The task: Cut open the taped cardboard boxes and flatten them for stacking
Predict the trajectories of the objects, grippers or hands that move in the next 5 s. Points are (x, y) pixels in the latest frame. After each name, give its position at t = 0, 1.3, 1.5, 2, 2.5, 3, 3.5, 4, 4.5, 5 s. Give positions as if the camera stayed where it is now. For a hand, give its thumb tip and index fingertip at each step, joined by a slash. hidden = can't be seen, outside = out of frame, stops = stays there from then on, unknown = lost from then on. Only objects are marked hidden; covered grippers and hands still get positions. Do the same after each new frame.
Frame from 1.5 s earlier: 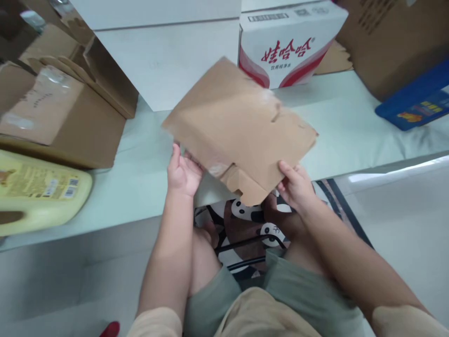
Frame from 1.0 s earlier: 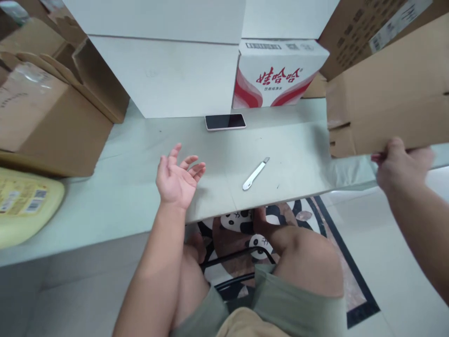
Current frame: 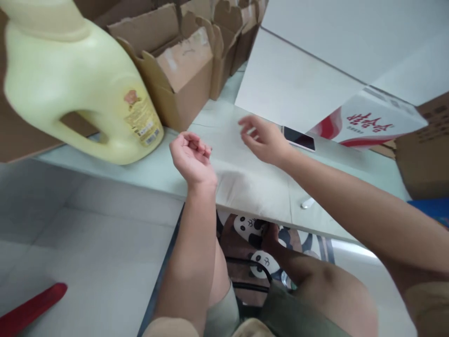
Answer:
small cardboard box with clear tape: (177, 75) (267, 190) (271, 195) (273, 197) (280, 197) (280, 200) (291, 205) (300, 212) (296, 212) (295, 212)
white utility knife: (308, 202) (308, 202) (308, 202) (308, 202) (308, 202) (316, 192) (403, 180) (404, 224) (358, 213) (346, 214)
left hand: (175, 136)/(194, 140) (294, 155)/(283, 132) (308, 165)/(299, 148) (304, 182)/(305, 163) (311, 177)/(304, 169) (311, 178)/(306, 171) (312, 184)/(307, 171) (311, 188)/(317, 177) stops
right hand: (244, 136)/(238, 125) (339, 226)/(324, 196) (349, 247)/(328, 210) (350, 234)/(332, 212) (356, 236)/(326, 212) (313, 194)/(310, 190) (410, 197)/(413, 175) (408, 205)/(387, 202) (343, 198)/(343, 192) (338, 199)/(335, 193)

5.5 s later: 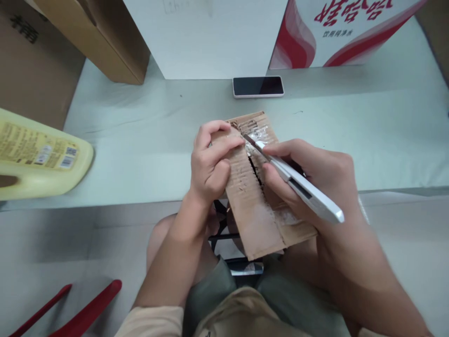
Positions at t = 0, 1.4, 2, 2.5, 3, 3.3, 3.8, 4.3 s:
small cardboard box with clear tape: (260, 185) (260, 187) (260, 185) (261, 186) (255, 167) (263, 161) (258, 158) (258, 157)
white utility knife: (295, 180) (302, 191) (331, 200) (322, 195) (340, 180) (352, 169) (411, 223) (415, 242)
left hand: (231, 161)/(245, 146) (234, 165)/(234, 139) (233, 165)/(233, 140) (234, 163)/(240, 140) (214, 145)/(217, 128) (260, 183)/(269, 159) (249, 179)/(259, 179) (248, 177)/(259, 173)
right hand: (265, 167)/(261, 162) (264, 172)/(263, 170) (290, 173)/(285, 173) (285, 171)/(277, 168) unknown

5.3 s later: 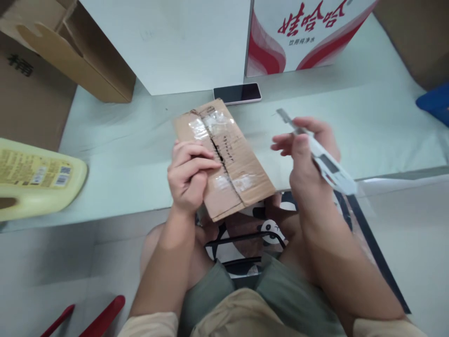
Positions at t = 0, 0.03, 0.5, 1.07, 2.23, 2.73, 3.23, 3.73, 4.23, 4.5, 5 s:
small cardboard box with clear tape: (224, 159) (220, 159) (209, 152) (200, 157) (219, 155) (224, 162) (232, 161) (219, 163) stops
white utility knife: (319, 154) (312, 154) (264, 181) (271, 159) (277, 168) (281, 159) (265, 165) (244, 175) (242, 177) (240, 177) (252, 176)
left hand: (204, 167)/(219, 170) (200, 165)/(214, 169) (186, 151)/(176, 133) (173, 156)/(164, 139) (168, 147)/(166, 126) unknown
right hand: (295, 133)/(291, 125) (286, 137)/(282, 130) (229, 197)/(232, 170) (246, 160)/(256, 146) (245, 171)/(254, 145) (259, 163)/(261, 139) unknown

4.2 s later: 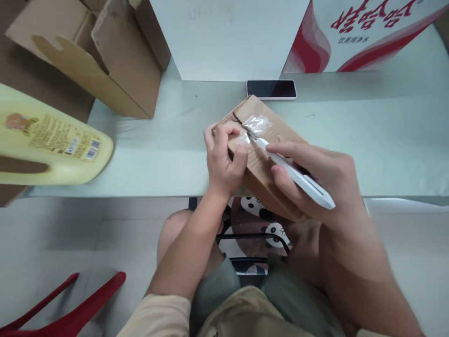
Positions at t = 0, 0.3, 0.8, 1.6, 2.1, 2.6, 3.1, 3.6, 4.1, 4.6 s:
small cardboard box with clear tape: (263, 154) (263, 153) (267, 155) (279, 157) (299, 154) (272, 149) (252, 142) (268, 139) (280, 140) (249, 128)
white utility knife: (295, 173) (292, 173) (305, 174) (380, 164) (442, 155) (344, 150) (317, 165) (349, 150) (370, 154) (332, 150)
left hand: (245, 143)/(242, 137) (246, 144)/(241, 138) (246, 144)/(241, 139) (241, 144)/(233, 130) (258, 153)/(262, 157) (201, 137)/(213, 137) (184, 123)/(198, 131) (195, 130)/(209, 140) (231, 176)/(224, 153) (237, 154)/(219, 136)

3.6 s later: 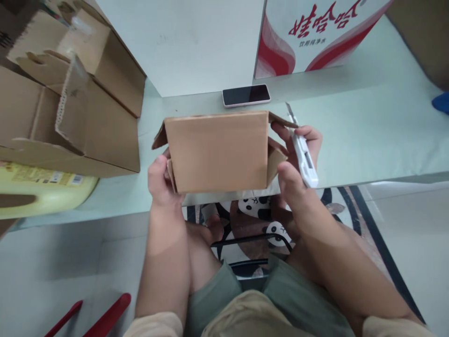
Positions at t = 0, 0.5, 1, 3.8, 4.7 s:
small cardboard box with clear tape: (219, 152) (229, 151) (220, 138) outside (386, 28)
white utility knife: (302, 150) (318, 152) (298, 149) (276, 138) (276, 138)
left hand: (161, 149)/(184, 155) (204, 186)/(202, 164) (214, 164)/(197, 148) (143, 142)/(150, 131) (60, 170)/(75, 173)
right hand: (280, 167)/(295, 137) (263, 183)/(310, 142) (262, 158)/(294, 141) outside (266, 121)/(265, 113)

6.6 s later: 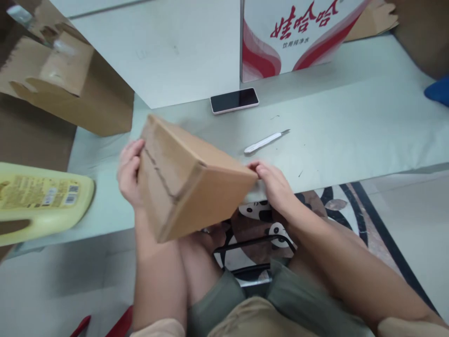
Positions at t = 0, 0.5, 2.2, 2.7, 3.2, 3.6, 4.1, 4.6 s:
brown cardboard box with torn seam: (193, 178) (215, 114) (225, 142) (228, 139) (224, 140) (215, 140) (211, 134) (209, 133)
white utility knife: (266, 141) (266, 141) hidden (269, 208) (274, 187) (277, 173) (263, 193) (271, 171)
right hand: (254, 164)/(241, 171) (244, 194)/(236, 149) unknown

